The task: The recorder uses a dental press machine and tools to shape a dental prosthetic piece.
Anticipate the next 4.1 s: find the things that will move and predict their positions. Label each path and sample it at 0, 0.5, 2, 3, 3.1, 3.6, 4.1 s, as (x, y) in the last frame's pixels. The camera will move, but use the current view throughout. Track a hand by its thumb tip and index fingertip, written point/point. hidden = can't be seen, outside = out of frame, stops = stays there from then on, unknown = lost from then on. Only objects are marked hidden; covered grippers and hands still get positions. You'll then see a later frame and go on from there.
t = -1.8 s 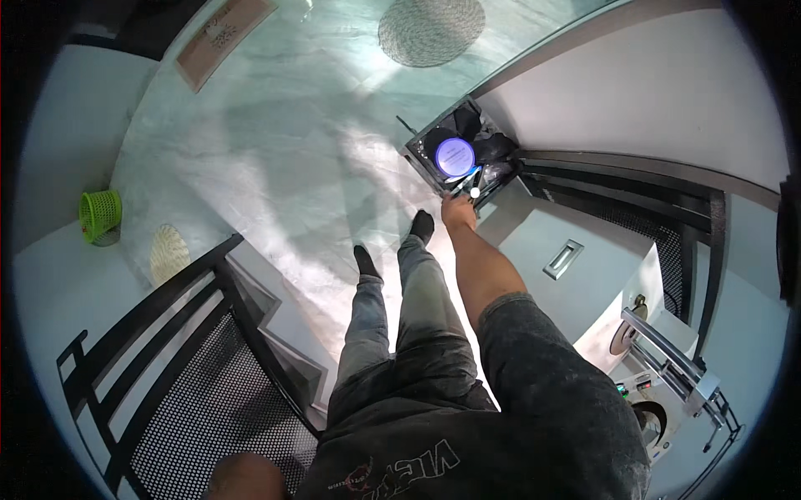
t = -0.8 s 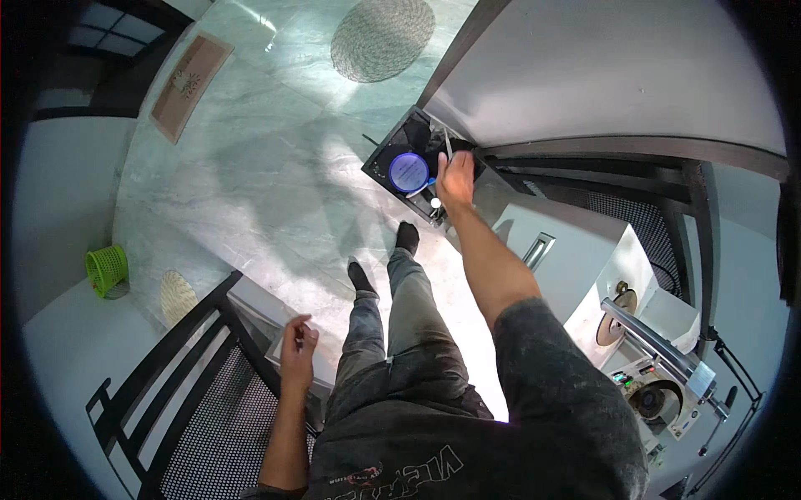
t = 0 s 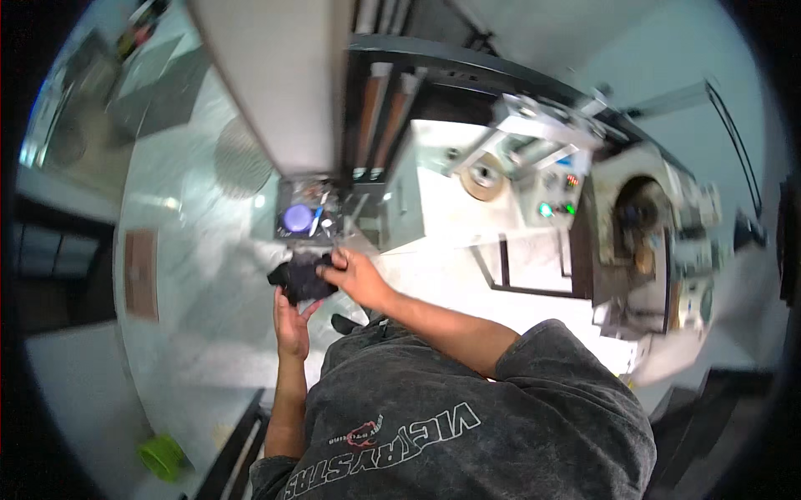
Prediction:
metal wax knife: (338, 247) (447, 268) (495, 207) (486, 211) stops
black cloth: (304, 276) (371, 293) (346, 303) (344, 313) stops
left hand: (286, 296)/(293, 279) (370, 274)/(375, 274) (350, 288)/(345, 293) (342, 291)/(343, 303) stops
right hand: (320, 271)/(341, 268) (437, 270)/(436, 278) (501, 221)/(497, 204) (492, 224)/(487, 207) stops

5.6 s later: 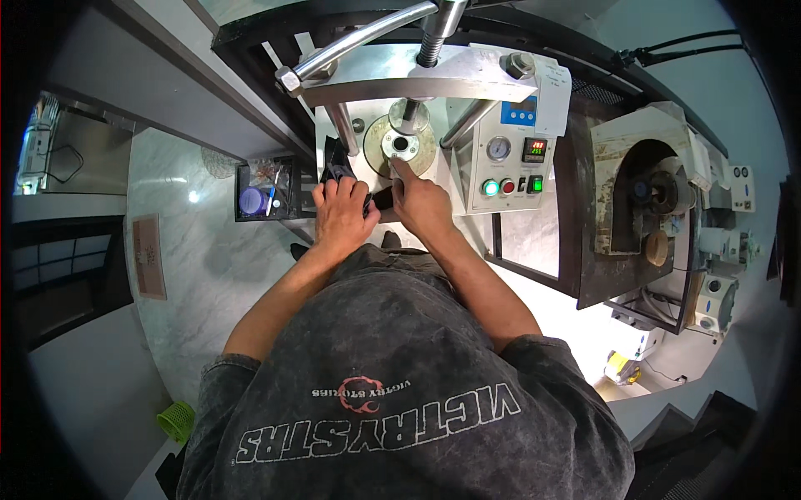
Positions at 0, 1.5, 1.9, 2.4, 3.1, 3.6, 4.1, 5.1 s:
metal wax knife: (396, 172) (398, 188) (410, 186) (415, 183) (423, 181) (429, 172) (433, 160) (434, 165)
right hand: (396, 185)/(398, 163) (403, 190)/(411, 193) (415, 192)/(421, 198) (416, 189)/(415, 189) (433, 189)/(431, 178) (436, 187)/(436, 171) (441, 178)/(435, 163) (442, 185)/(439, 165)

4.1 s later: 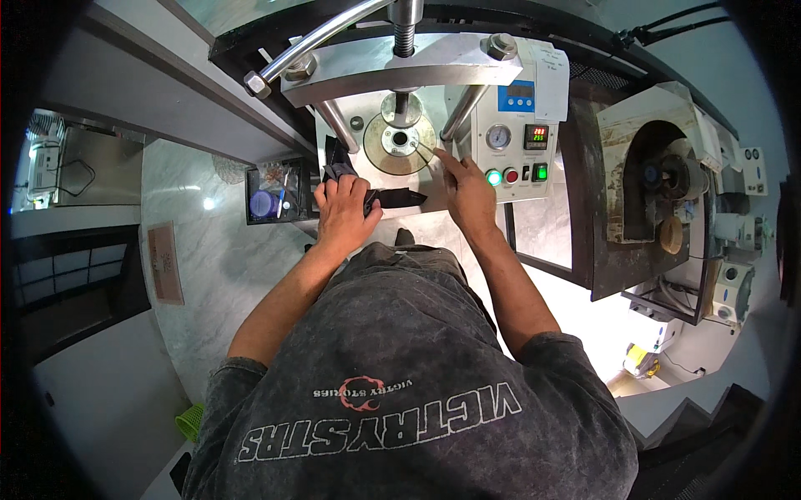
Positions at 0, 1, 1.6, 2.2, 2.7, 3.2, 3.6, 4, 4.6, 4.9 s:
metal wax knife: (434, 152) (436, 158) (434, 158) (433, 159) (444, 155) (440, 170) (423, 147) stops
right hand: (443, 170)/(437, 156) (445, 178)/(441, 158) (445, 178)/(443, 155) (444, 181)/(440, 158) (448, 191)/(448, 162) (437, 184)/(441, 165) (431, 167)/(427, 145) (430, 166)/(427, 143) (432, 160)/(431, 144) (434, 160)/(432, 143)

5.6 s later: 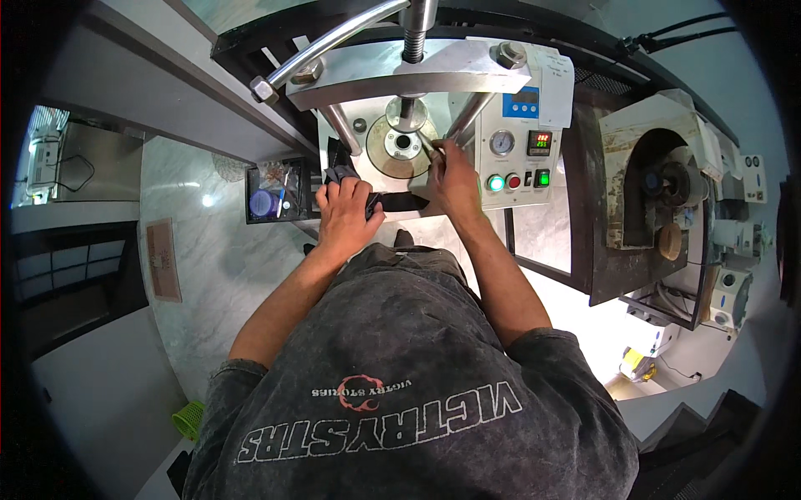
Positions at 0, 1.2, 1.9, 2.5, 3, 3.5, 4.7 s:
metal wax knife: (432, 147) (434, 151) (373, 118) (377, 117) (383, 136) (425, 177) (376, 216)
black cloth: (353, 182) (353, 182) (353, 182) (353, 182) (353, 182) (353, 181) (349, 202)
left hand: (377, 208)/(369, 192) (377, 208)/(370, 191) (377, 208)/(369, 192) (378, 208)/(369, 191) (377, 208)/(369, 190) (377, 209)/(369, 191) (351, 213)/(353, 195)
right hand: (435, 159)/(437, 147) (431, 158)/(438, 156) (378, 135)/(373, 102) (388, 138)/(386, 115) (398, 152)/(393, 136) (434, 185)/(436, 179) (380, 220)/(382, 223)

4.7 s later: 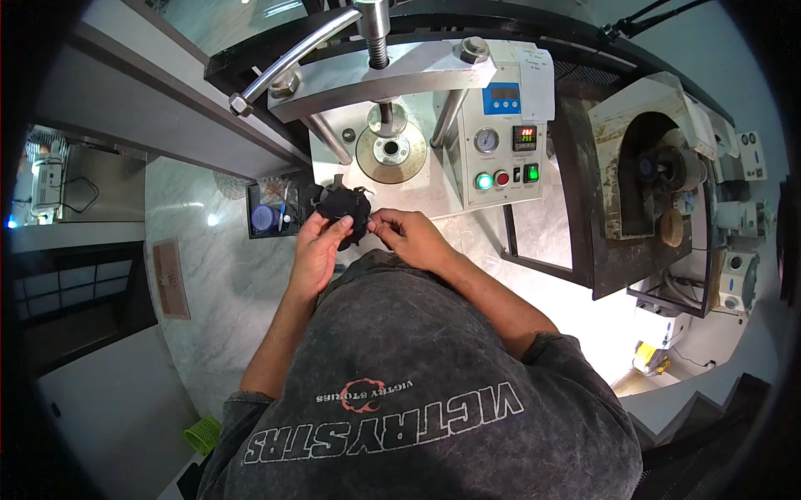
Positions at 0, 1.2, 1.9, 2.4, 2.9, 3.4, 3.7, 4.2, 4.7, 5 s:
metal wax knife: (369, 221) (407, 178) (411, 182) (405, 183) (403, 180) (407, 177) (409, 178) (407, 179) (404, 187) (434, 166)
left hand: (344, 220)/(346, 202) (350, 227)/(325, 209) (351, 227)/(326, 205) (353, 221)/(328, 204) (354, 221)/(328, 204) (354, 221)/(328, 203) (353, 219)/(326, 201) (354, 220)/(327, 201) (361, 220)/(328, 201) (363, 219)/(329, 200)
right hand: (373, 225)/(375, 229) (415, 189)/(408, 171) (414, 190)/(409, 171) (411, 191)/(406, 171) (411, 189)/(406, 173) (411, 188)/(405, 174) (410, 187)/(406, 173) (411, 187)/(404, 174) (400, 201)/(398, 177) (433, 166)/(430, 166)

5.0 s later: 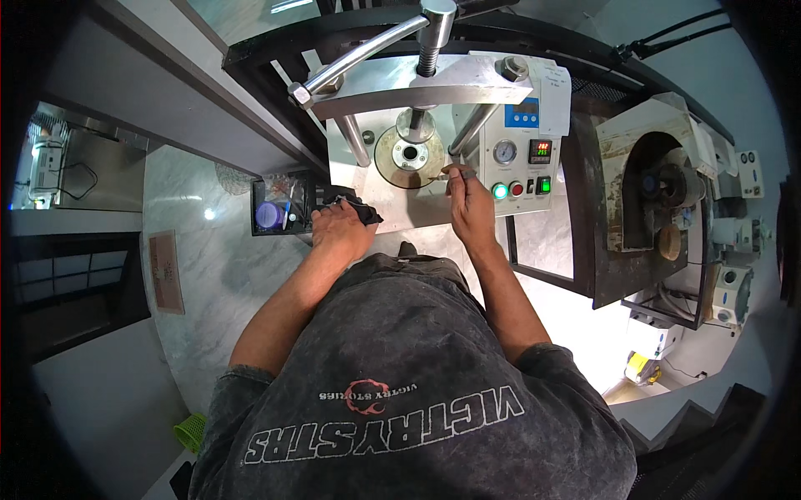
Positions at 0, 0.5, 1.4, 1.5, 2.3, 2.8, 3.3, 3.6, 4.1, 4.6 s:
metal wax knife: (451, 174) (452, 168) (427, 157) (427, 151) (439, 174) (436, 186) (432, 185) (431, 189) (430, 194) (445, 183)
right hand: (450, 174)/(446, 173) (447, 168)/(443, 165) (423, 158)/(425, 159) (422, 154)/(430, 158) (439, 172)/(430, 168) (432, 185)/(430, 179) (434, 183)/(426, 179) (433, 189)/(426, 182) (431, 192)/(424, 184) (443, 183)/(437, 180)

